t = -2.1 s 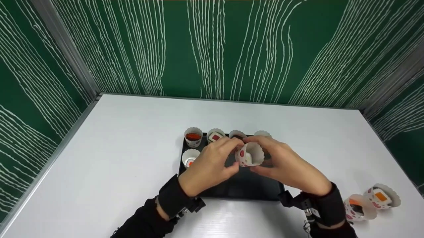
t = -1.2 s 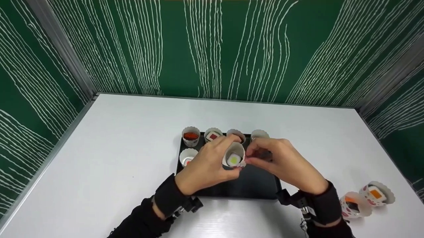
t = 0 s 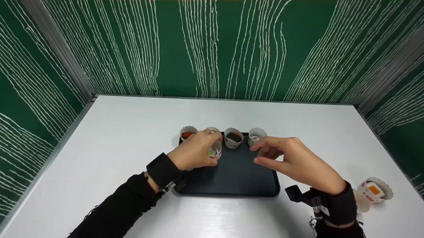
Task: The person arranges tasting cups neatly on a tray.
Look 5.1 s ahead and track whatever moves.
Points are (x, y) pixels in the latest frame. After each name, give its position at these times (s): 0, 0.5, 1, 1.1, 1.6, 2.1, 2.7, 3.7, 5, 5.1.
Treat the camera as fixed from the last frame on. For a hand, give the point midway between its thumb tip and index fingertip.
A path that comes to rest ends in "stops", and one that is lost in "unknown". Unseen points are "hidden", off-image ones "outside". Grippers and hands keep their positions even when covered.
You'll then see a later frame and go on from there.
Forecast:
left hand: (227, 152) (229, 158) (226, 160) (226, 160) (226, 160) (225, 160) (233, 154) (223, 147) (220, 152) (220, 153)
right hand: (261, 157) (260, 156) (260, 157) (260, 157) (260, 157) (260, 156) (261, 157) (257, 157) (349, 185) (353, 188)

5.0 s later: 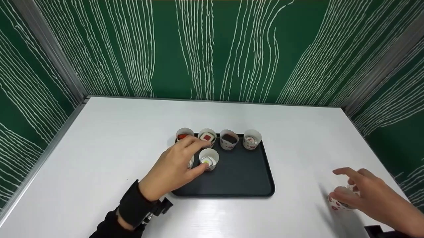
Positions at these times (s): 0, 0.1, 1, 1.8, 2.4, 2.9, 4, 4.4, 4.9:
paper cup with orange and black sushi: (341, 200) (341, 200) (341, 200) (337, 196) (326, 186) (309, 175) (277, 157) stops
left hand: (218, 153) (218, 153) (217, 153) (215, 152) (217, 152) (220, 155) (251, 161) (260, 159) (265, 160)
right hand: (339, 183) (342, 186) (343, 193) (338, 197) (329, 186) (312, 176) (275, 157) (271, 157) (267, 157)

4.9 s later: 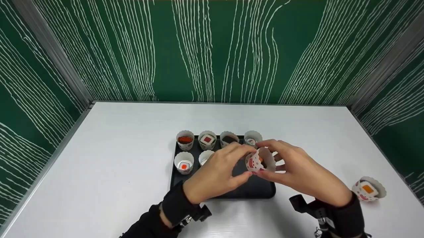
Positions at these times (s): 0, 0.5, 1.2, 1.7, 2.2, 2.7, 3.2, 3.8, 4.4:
paper cup with orange and black sushi: (260, 161) (256, 163) (250, 163) (248, 168) (243, 174) (234, 160) (235, 161) stops
left hand: (262, 161) (260, 161) (260, 161) (262, 166) (256, 174) (247, 161) (246, 162) (246, 166) (253, 157)
right hand: (264, 159) (264, 162) (268, 161) (268, 171) (276, 167) (278, 165) (279, 163) stops

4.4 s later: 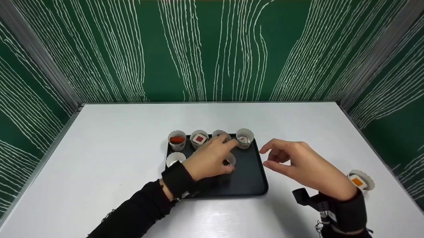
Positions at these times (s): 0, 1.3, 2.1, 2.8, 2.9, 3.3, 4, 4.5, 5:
paper cup with orange-centered white sushi: (360, 181) (360, 181) (360, 181) (354, 180) (353, 181) (350, 180) (334, 168) (307, 158) (274, 150)
left hand: (244, 154) (229, 148) (229, 149) stops
right hand: (272, 158) (336, 162) (366, 177) (358, 180) (358, 180) (356, 179) (338, 165) (311, 157) (281, 149)

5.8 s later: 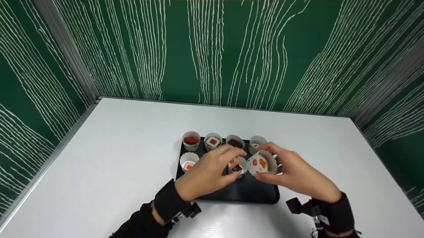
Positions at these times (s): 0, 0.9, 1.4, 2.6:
paper cup with orange-centered white sushi: (262, 164) (249, 163) (243, 164) (267, 165)
left hand: (253, 163) (254, 161) (260, 164) (278, 166)
right hand: (264, 162) (257, 162) (264, 168) (293, 159)

